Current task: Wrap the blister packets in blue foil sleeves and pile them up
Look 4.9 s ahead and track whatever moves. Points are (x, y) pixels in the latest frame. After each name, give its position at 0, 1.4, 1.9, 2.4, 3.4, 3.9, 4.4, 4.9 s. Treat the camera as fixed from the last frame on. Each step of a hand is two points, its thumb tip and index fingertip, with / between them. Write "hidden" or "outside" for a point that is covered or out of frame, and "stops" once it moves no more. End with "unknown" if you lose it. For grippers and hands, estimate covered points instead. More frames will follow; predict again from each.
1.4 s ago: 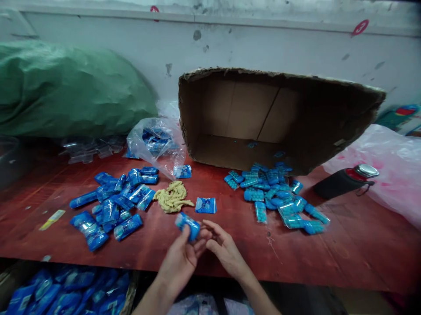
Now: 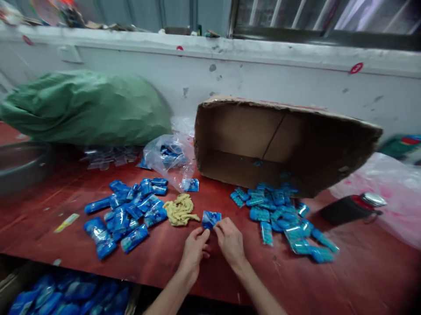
blue foil sleeve: (210, 221) hidden (209, 230) (204, 234) (204, 234) (202, 233) (201, 232) (208, 236)
teal blister packet: (237, 199) (237, 199) (237, 199) (226, 212) (222, 231) (218, 235) (211, 240) (211, 245)

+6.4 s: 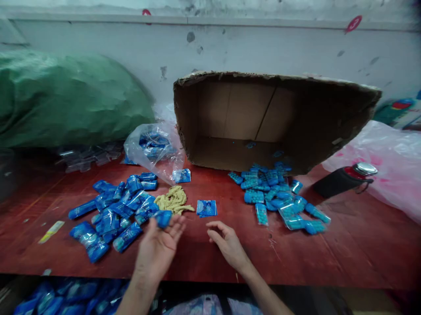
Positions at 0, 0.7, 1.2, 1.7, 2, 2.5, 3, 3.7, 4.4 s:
blue foil sleeve: (162, 218) (112, 238) stops
stack of flat blue foil sleeves: (207, 208) (207, 208) (204, 209) (205, 209) (204, 210) (205, 213) (205, 213) (201, 205) (208, 198)
left hand: (158, 219)/(170, 215) (189, 217)/(190, 214) (185, 207)/(181, 199) (193, 222)/(191, 211) (193, 223)/(192, 214) (195, 215)/(195, 206) (203, 207)/(202, 207) (201, 201)/(202, 202) (204, 201)/(206, 183)
right hand: (210, 231)/(206, 227) (210, 210)/(210, 208) (209, 207)/(209, 206) (211, 209)/(210, 210) (211, 209)/(210, 209) (213, 210)/(212, 203) (215, 206)/(212, 205) (207, 204)/(203, 201) (214, 199)/(209, 191)

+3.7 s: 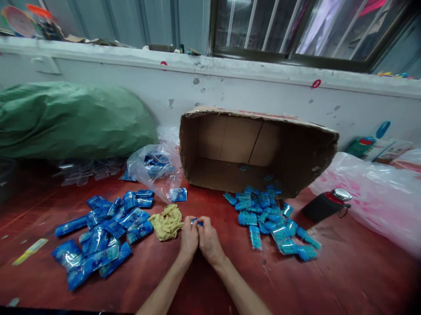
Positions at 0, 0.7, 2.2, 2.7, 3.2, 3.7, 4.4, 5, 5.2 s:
crumpled yellow cloth: (167, 222) (167, 222) (196, 211) (181, 201) stops
blue foil sleeve: hidden hidden hidden (202, 225) (191, 233) (197, 233) (204, 244) (201, 252) (198, 254)
teal blister packet: (255, 237) (255, 237) (255, 237) (255, 237) (255, 237) (255, 237) (255, 237) (250, 228) (245, 233)
left hand: (197, 221)/(197, 222) (200, 220)/(202, 202) (188, 216)/(196, 203) (176, 219)/(174, 206) (198, 234)/(197, 236) (203, 235)/(201, 238) (207, 243)/(205, 250) (197, 251)/(198, 258) (195, 253)/(196, 261)
right hand: (202, 224)/(199, 221) (209, 219)/(204, 210) (204, 216)/(201, 218) (207, 229)/(204, 229) (201, 236)/(200, 225) (205, 237)/(200, 238) (210, 238)/(210, 250) (244, 235)/(246, 228) (241, 236)/(244, 227)

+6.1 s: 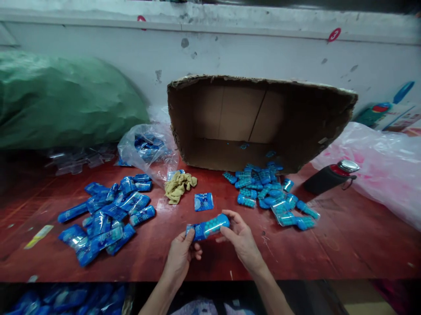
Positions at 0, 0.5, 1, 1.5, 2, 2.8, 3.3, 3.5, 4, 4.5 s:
teal blister packet: (216, 225) (213, 229) (211, 234) (211, 235) (210, 234) (210, 236) (210, 238) (219, 232) (209, 240) (204, 237)
left hand: (196, 229)/(197, 236) (191, 227)/(192, 235) (191, 226)/(191, 234) (190, 225)/(191, 235) (189, 225)/(190, 235) (189, 226)/(189, 236) (187, 226)/(188, 237) (187, 225)/(186, 236) (189, 226)/(190, 236) (191, 223)/(193, 228)
right hand: (222, 227)/(222, 212) (219, 238)/(223, 219) (217, 244)/(222, 227) (217, 247)/(222, 231) (216, 247)/(221, 232) (215, 249)/(220, 232) (215, 249)/(221, 231) (222, 244)/(230, 228) (214, 254)/(220, 238) (205, 250)/(210, 239)

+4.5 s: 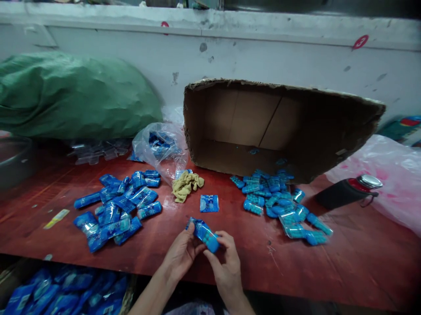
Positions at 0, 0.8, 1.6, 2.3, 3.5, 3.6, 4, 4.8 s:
blue foil sleeve: (198, 228) (203, 233) (199, 238) (206, 241) (211, 245) (211, 246) (209, 241) (127, 237)
teal blister packet: (208, 238) (211, 241) (206, 252) (208, 252) hidden hidden hidden hidden
left hand: (196, 223)/(197, 228) (203, 228)/(207, 227) (194, 224)/(199, 233) (202, 235)/(209, 233) (210, 247)/(216, 243) (212, 246)/(216, 245) (211, 245)/(217, 241) (196, 223)/(195, 223)
right hand: (208, 252)/(214, 241) (214, 244)/(216, 235) (207, 251)/(214, 240) (208, 259)/(219, 227) (209, 272)/(208, 234) (210, 269)/(208, 236) (211, 253)/(208, 235) (211, 208)/(209, 206)

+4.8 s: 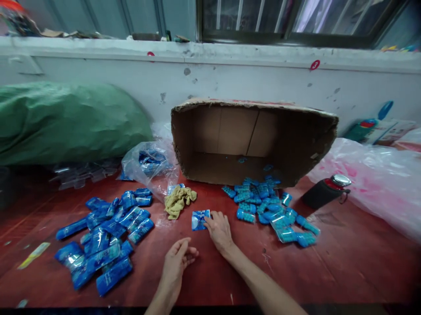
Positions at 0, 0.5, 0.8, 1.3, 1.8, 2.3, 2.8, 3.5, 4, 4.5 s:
crumpled yellow cloth: (179, 201) (179, 201) (179, 201) (179, 201) (180, 196) (184, 202) (186, 208) (181, 210) stops
blue foil sleeve: (201, 220) (192, 235) (194, 236) (200, 234) (199, 242) (199, 242) (196, 244) (199, 240) (202, 240) (204, 239)
left hand: (191, 239)/(191, 239) (196, 233)/(197, 234) (197, 232)/(196, 237) (194, 224)/(192, 222) (180, 211)/(176, 202) (181, 208)/(182, 207) (183, 222)/(179, 208) (200, 238)/(198, 238) unknown
right hand: (206, 221)/(204, 219) (201, 237)/(197, 231) (200, 233)/(204, 241) (204, 228)/(202, 234) (200, 213)/(200, 206) (190, 205)/(190, 210) (201, 241)/(200, 243) (204, 236)/(200, 238) unknown

